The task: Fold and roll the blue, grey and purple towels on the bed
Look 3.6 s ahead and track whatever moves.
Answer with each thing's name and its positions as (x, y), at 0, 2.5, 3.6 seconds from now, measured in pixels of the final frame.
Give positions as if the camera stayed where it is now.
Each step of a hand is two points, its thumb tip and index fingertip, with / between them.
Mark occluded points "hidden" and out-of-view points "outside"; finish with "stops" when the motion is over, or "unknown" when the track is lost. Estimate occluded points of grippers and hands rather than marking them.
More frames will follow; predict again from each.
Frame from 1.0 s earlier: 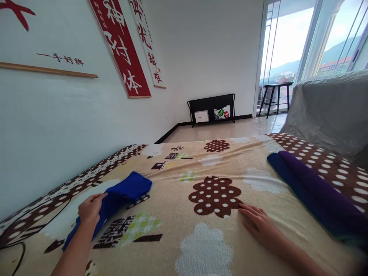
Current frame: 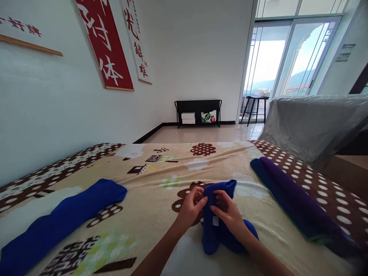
blue towel: (221, 219) (198, 221) (203, 222)
left hand: (210, 197)/(206, 195) (130, 185)/(127, 186) (130, 195)/(126, 193)
right hand: (210, 207)/(212, 194) (269, 185)/(266, 180) (273, 196)/(273, 196)

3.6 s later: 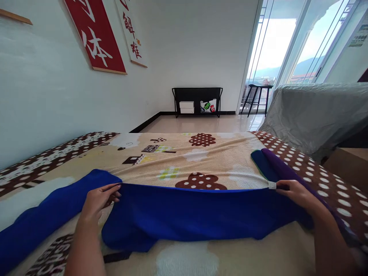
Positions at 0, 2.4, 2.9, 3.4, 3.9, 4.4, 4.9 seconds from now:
blue towel: (201, 215) hidden hidden (201, 253) (202, 262) stops

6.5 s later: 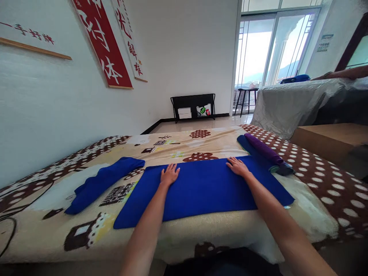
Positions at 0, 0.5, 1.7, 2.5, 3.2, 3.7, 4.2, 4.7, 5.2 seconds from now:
left hand: (179, 169)/(177, 164) (161, 169)/(157, 166) (187, 168)/(184, 164) (199, 174)/(198, 167) (151, 205)/(144, 197) (129, 217)/(126, 209) unknown
right hand: (227, 164)/(227, 159) (244, 160)/(249, 156) (224, 164)/(225, 159) (207, 173)/(206, 166) (258, 194)/(256, 182) (277, 200)/(275, 187) (270, 209)/(270, 197) (215, 221)/(208, 211) (209, 221)/(202, 211)

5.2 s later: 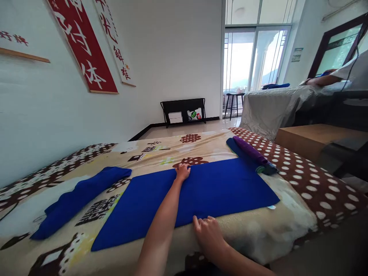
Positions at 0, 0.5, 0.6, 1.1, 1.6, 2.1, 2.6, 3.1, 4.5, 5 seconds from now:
blue towel: (190, 195) (190, 194) (190, 194) (190, 194) (190, 193) (189, 189) (186, 152) (189, 147) (187, 157) (182, 158)
left hand: (192, 170)/(189, 166) (192, 166)/(189, 164) (192, 166)/(189, 163) (193, 163)/(189, 160) (189, 155)/(187, 154) (162, 136)/(158, 136) (134, 107)/(128, 105) (136, 113)/(132, 108) (137, 132)/(133, 129) unknown
right hand: (199, 229)/(193, 220) (200, 229)/(194, 217) (200, 227)/(194, 217) (200, 228)/(195, 221) (201, 232)/(196, 232) (228, 164)/(224, 160) (239, 103)/(238, 103) (235, 105)/(238, 105) (227, 115)/(226, 119) (242, 107)/(242, 112)

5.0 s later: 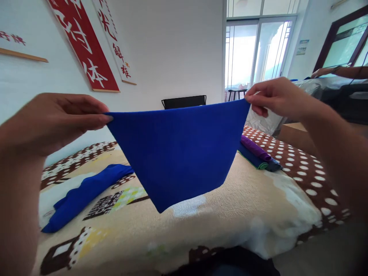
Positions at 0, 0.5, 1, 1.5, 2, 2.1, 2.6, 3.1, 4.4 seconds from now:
blue towel: (184, 153) (199, 195) (188, 126) (197, 177) (199, 189) stops
right hand: (245, 100)/(246, 106) (235, 121)/(238, 124) (227, 103)/(227, 108) (235, 186)/(237, 191) (244, 209)/(246, 215) (242, 210)/(245, 215) (202, 200)/(199, 184) (202, 202)/(199, 190) (206, 169)/(208, 163)

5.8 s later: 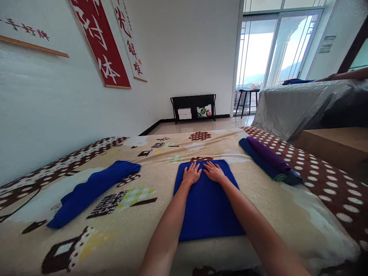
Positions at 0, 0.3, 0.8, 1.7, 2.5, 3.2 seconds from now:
left hand: (200, 170)/(199, 164) (190, 169)/(186, 165) (203, 180)/(202, 172) (175, 249)/(181, 227) (160, 246)/(171, 236) (154, 250)/(169, 242)
right hand: (204, 170)/(204, 165) (216, 167)/(220, 162) (207, 180)/(205, 173) (254, 238)/(242, 222) (262, 234)/(251, 228) (266, 235)/(256, 232)

